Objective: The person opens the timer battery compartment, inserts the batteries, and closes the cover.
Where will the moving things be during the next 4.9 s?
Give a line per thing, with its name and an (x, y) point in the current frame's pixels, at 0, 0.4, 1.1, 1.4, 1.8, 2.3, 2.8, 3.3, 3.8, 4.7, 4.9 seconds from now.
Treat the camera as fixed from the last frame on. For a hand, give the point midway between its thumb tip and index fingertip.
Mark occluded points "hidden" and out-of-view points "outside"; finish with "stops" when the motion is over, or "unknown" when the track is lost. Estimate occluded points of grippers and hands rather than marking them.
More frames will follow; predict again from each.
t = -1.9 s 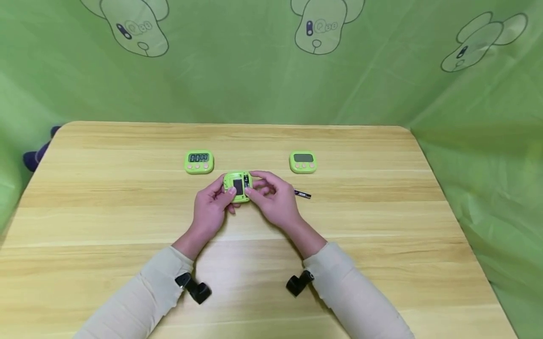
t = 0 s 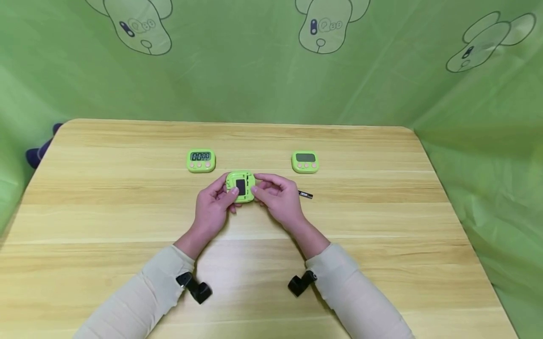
green digital timer: (240, 186) (240, 187) (242, 190) (242, 189) (240, 180) (247, 177) (252, 160) stops
left hand: (251, 180) (251, 180) (254, 183) (253, 182) (246, 178) (251, 178) (256, 164) (257, 162) (255, 165) (297, 183) (302, 175)
right hand: (267, 183) (267, 183) (265, 190) (265, 189) (261, 185) (271, 178) (275, 164) (274, 161) (275, 165) (330, 199) (335, 184)

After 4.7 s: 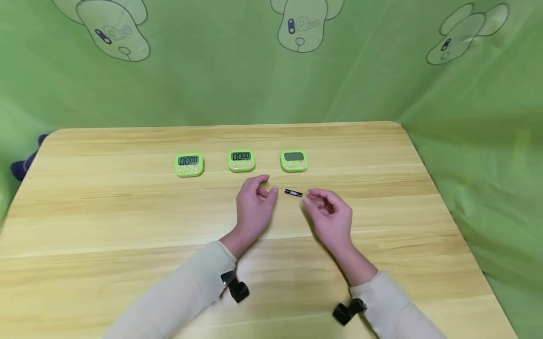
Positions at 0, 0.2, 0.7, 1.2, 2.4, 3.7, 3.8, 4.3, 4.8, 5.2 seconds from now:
green digital timer: (294, 160) (294, 160) (294, 160) (295, 164) (272, 189) (276, 195) (276, 194) (276, 194) (272, 191) (271, 191)
green battery cover: hidden hidden hidden hidden (286, 190) (283, 194) (282, 193) (280, 193) (285, 186) (304, 179)
left hand: (285, 183) (291, 174) (299, 163) (296, 165) (276, 186) (288, 189) (288, 189) (287, 189) (285, 187) (284, 185)
right hand: (319, 196) (324, 181) (315, 163) (316, 167) (298, 196) (297, 191) (296, 191) (297, 189) (304, 185) (321, 180)

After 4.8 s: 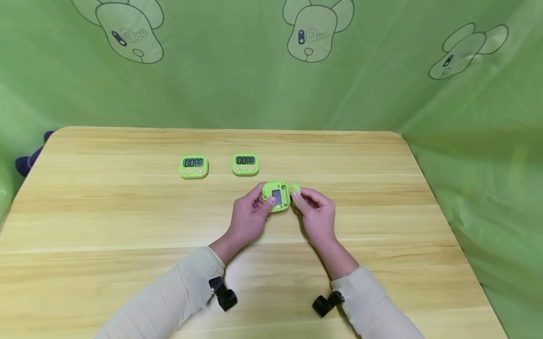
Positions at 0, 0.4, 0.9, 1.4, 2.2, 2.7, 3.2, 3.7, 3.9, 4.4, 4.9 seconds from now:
small black battery: (296, 199) (296, 199) (293, 197) (304, 190) (286, 192) stops
green battery cover: (295, 191) (312, 185) (316, 186) (316, 186) (316, 186) (316, 186) (316, 186) (316, 186) (315, 185) (303, 191) (293, 193)
right hand: (307, 191) (323, 187) (313, 192) (315, 192) (300, 198) (298, 200) (298, 195) (319, 185) (321, 185) (313, 191) (303, 192)

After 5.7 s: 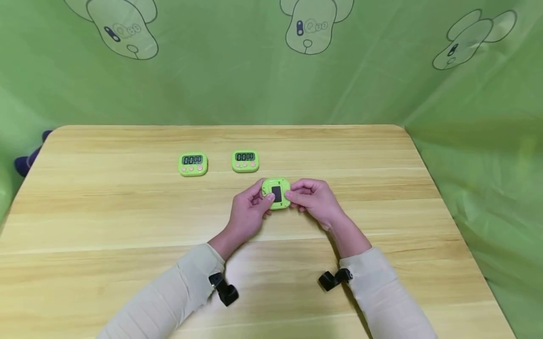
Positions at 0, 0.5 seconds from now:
green digital timer: (276, 193) (276, 182)

